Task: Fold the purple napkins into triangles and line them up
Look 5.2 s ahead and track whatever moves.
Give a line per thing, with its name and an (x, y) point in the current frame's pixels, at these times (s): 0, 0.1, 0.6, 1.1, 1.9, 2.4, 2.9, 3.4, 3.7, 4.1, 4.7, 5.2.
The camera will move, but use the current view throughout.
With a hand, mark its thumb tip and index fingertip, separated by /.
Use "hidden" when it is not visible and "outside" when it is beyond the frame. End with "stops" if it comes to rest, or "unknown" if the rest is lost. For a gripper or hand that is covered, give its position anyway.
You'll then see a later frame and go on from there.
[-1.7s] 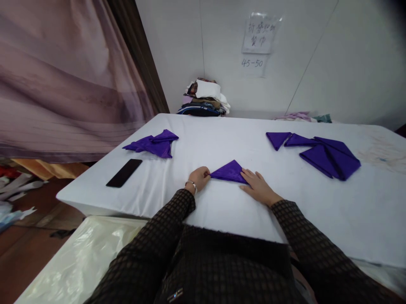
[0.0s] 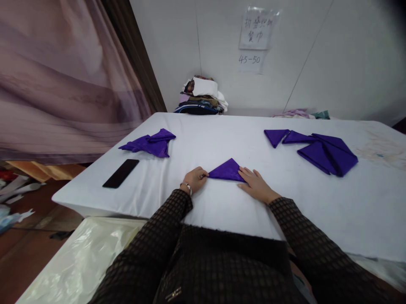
left hand: (204, 178)/(208, 177) (206, 178)/(208, 177) (206, 176)/(206, 175) (202, 175)/(205, 173) (208, 174)/(208, 173) (205, 175)/(208, 174) (209, 175)/(213, 171) (234, 186)/(233, 172) (214, 180)/(215, 170) (204, 176)/(207, 175) (212, 175)/(216, 168) (231, 182)/(229, 168)

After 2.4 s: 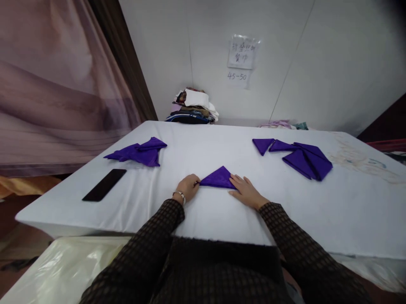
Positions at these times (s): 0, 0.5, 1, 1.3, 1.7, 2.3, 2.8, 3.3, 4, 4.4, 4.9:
left hand: (196, 184)/(200, 182) (201, 183)/(205, 179) (226, 194)/(224, 180) (206, 189)/(207, 178) (196, 185)/(199, 184) (204, 184)/(208, 176) (223, 190)/(221, 175) (222, 188)/(219, 174) (219, 187)/(220, 174) (222, 188)/(220, 174) (222, 186)/(220, 174)

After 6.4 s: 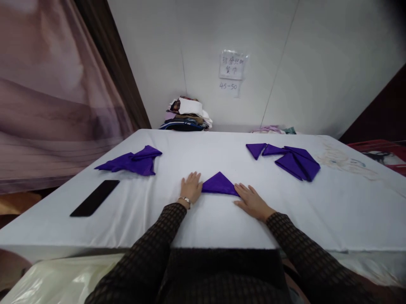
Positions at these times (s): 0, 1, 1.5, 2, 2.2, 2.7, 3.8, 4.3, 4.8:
left hand: (203, 183)/(202, 175) (222, 193)/(221, 180) (202, 195)/(202, 186) (195, 191)/(198, 189) (195, 190)/(197, 189) (195, 190)/(197, 189) (195, 191)/(198, 188) (201, 190)/(203, 188) (200, 190)/(201, 189)
right hand: (235, 202)/(233, 187) (216, 190)/(217, 177) (217, 194)/(218, 180) stops

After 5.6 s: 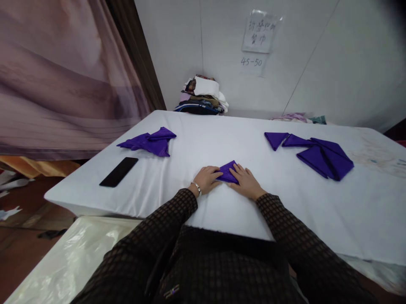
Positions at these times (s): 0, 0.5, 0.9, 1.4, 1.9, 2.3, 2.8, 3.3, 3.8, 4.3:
purple napkin: (228, 172) (228, 171) (228, 171) (229, 171) (232, 173) (235, 173) (234, 168) (234, 163) (236, 170) (235, 169)
left hand: (220, 182)/(223, 174) (222, 178)/(225, 175) (222, 178)/(224, 174) (226, 171)/(225, 167) (227, 170)/(223, 170) (228, 167)/(224, 169) (228, 165)/(222, 168) (229, 162)/(224, 166) (234, 171)/(234, 169) (233, 172)/(232, 168)

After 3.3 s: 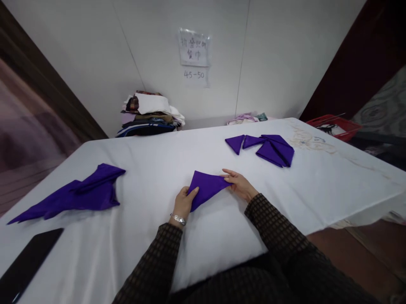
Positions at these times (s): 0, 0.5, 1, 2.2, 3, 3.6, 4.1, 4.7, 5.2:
purple napkin: (205, 186) (209, 192) (208, 191) (208, 199) (209, 203) (206, 204) (231, 173) (244, 162) (248, 159)
left hand: (199, 187)/(195, 191) (207, 196)/(207, 192) (207, 197)/(205, 190) (202, 192)/(199, 185) (203, 192)/(202, 189) (201, 190)/(199, 188) (204, 191)/(201, 188) (206, 193)/(204, 192) (206, 193)/(204, 193)
right hand: (225, 180)/(223, 170) (228, 173)/(229, 166) (226, 174)/(226, 167) (226, 174)/(229, 174) (224, 175)/(226, 168) (218, 180)/(216, 176) (239, 158)/(240, 157) (251, 149)/(250, 144) (253, 148)/(253, 146)

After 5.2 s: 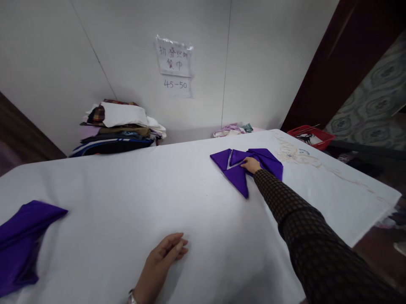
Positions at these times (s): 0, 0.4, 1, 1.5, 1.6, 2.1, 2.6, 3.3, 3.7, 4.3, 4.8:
purple napkin: (18, 232) (18, 232) (18, 232) (18, 232) (18, 232) (18, 232) (18, 232) (18, 232) (18, 232) (18, 242) (158, 235)
left hand: (183, 243)/(183, 237) (183, 243)/(183, 237) (185, 243)/(184, 236) (185, 245)/(185, 236) (185, 244)/(185, 236) (88, 242)/(84, 232) (58, 270)/(55, 261) (25, 300)/(11, 289) outside outside (191, 259)/(197, 251)
right hand: (241, 165)/(242, 162) (242, 164)/(243, 159) (232, 194)/(230, 183) (230, 205)/(227, 193) (224, 213)/(220, 200) outside (160, 303)/(148, 296) (168, 302)/(156, 294) outside/(156, 294) (167, 303)/(157, 294) (184, 248)/(185, 217)

